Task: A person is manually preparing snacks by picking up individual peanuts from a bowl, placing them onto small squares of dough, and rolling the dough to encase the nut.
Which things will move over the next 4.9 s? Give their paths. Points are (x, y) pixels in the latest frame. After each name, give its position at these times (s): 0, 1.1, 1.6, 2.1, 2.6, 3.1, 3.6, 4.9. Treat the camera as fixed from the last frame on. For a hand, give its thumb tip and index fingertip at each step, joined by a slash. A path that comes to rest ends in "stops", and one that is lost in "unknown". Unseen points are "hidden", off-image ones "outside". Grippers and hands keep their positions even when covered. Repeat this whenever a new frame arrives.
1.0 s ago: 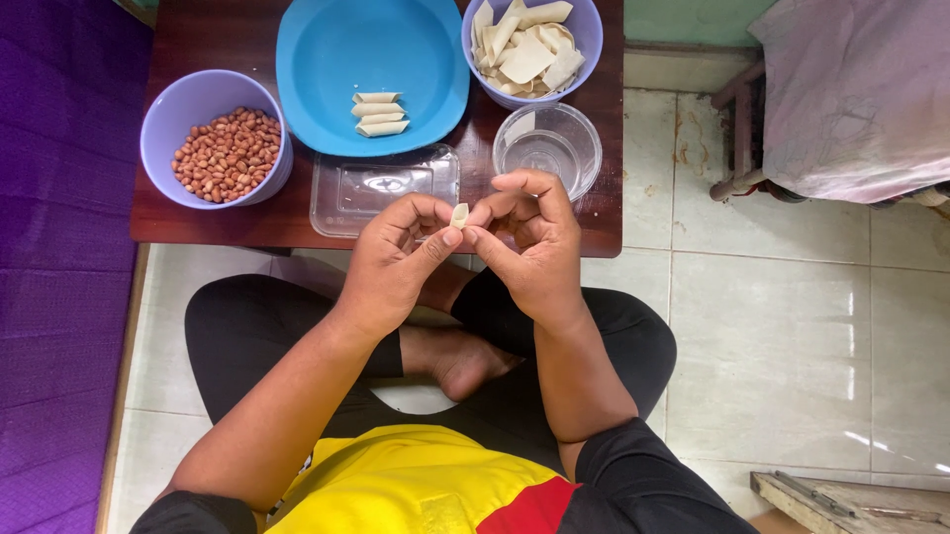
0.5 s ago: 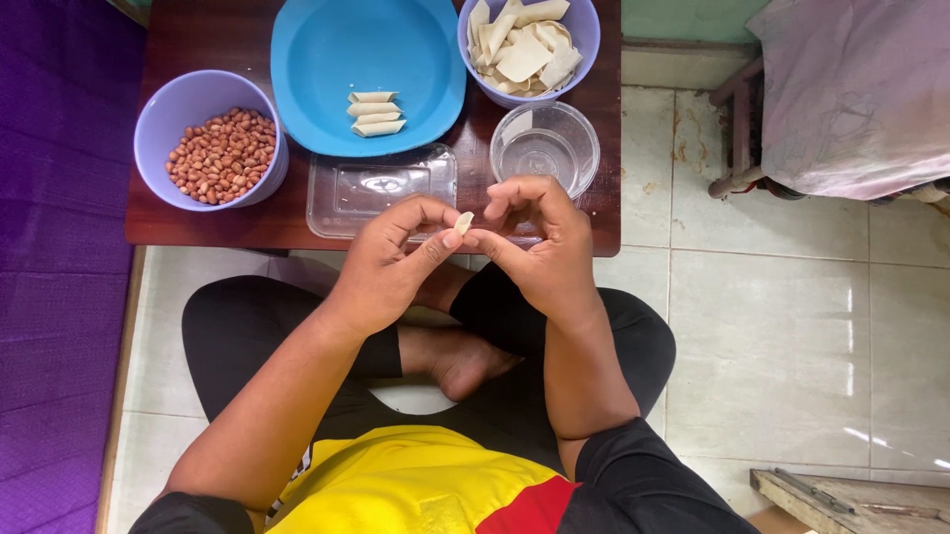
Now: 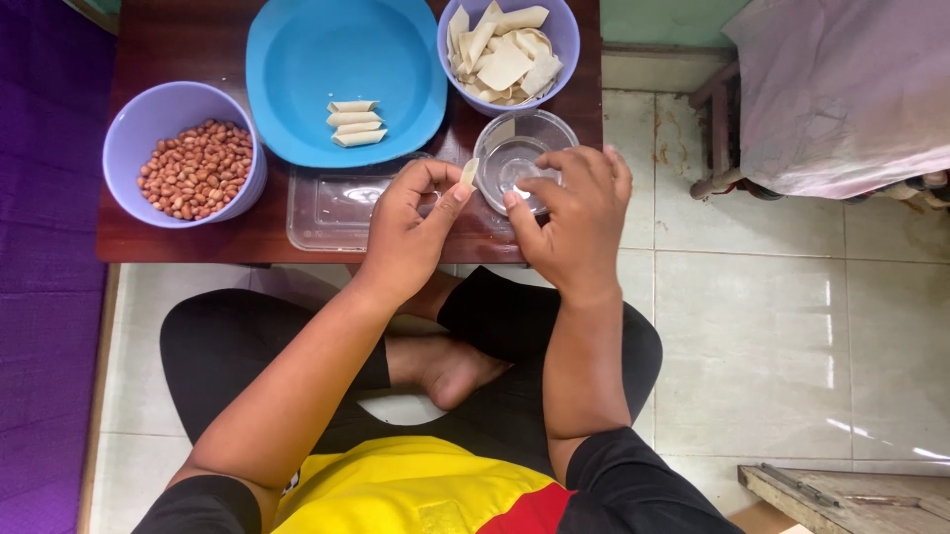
small rolled dough piece: (469, 174) (447, 184) (462, 202) (457, 210) (463, 219) (457, 216) (448, 206) (438, 207)
left hand: (470, 189)/(467, 186) (458, 200)/(455, 190) (469, 222)/(466, 212) (462, 228)/(462, 218) (470, 238)/(472, 227) (460, 232)/(463, 222) (448, 226)/(458, 222) (434, 222)/(444, 219)
right hand: (502, 191)/(519, 191) (494, 311)/(457, 197) (520, 332)/(468, 222) (524, 337)/(466, 231) (521, 349)/(465, 241) (525, 340)/(468, 235) (503, 334)/(455, 227) (470, 341)/(445, 233)

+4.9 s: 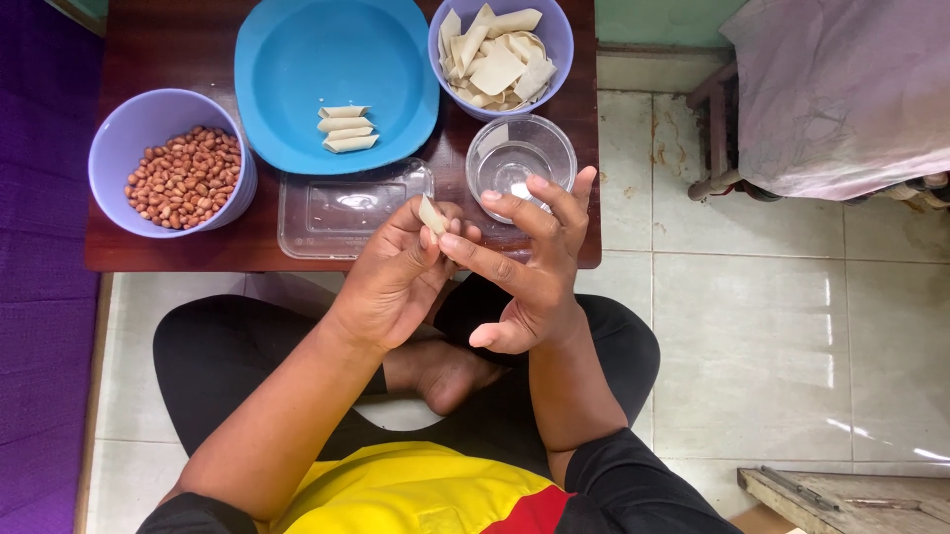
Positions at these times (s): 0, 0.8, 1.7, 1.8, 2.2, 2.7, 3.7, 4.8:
small rolled dough piece: (433, 217) (439, 227) (459, 239) (460, 239) (465, 239) (467, 242) (473, 247) (452, 230)
left hand: (429, 232)/(440, 228) (440, 248)/(442, 242) (468, 253)/(462, 246) (469, 253)/(463, 244) (471, 254)/(465, 245) (474, 256)/(468, 252) (475, 256)/(482, 255) (453, 233)/(466, 229)
right hand: (467, 355)/(441, 244) (482, 370)/(443, 255) (457, 262)/(473, 250) (461, 258)/(474, 250) (468, 248)/(479, 247) (465, 249)/(484, 243) (488, 260)/(507, 230) (486, 249)/(499, 221)

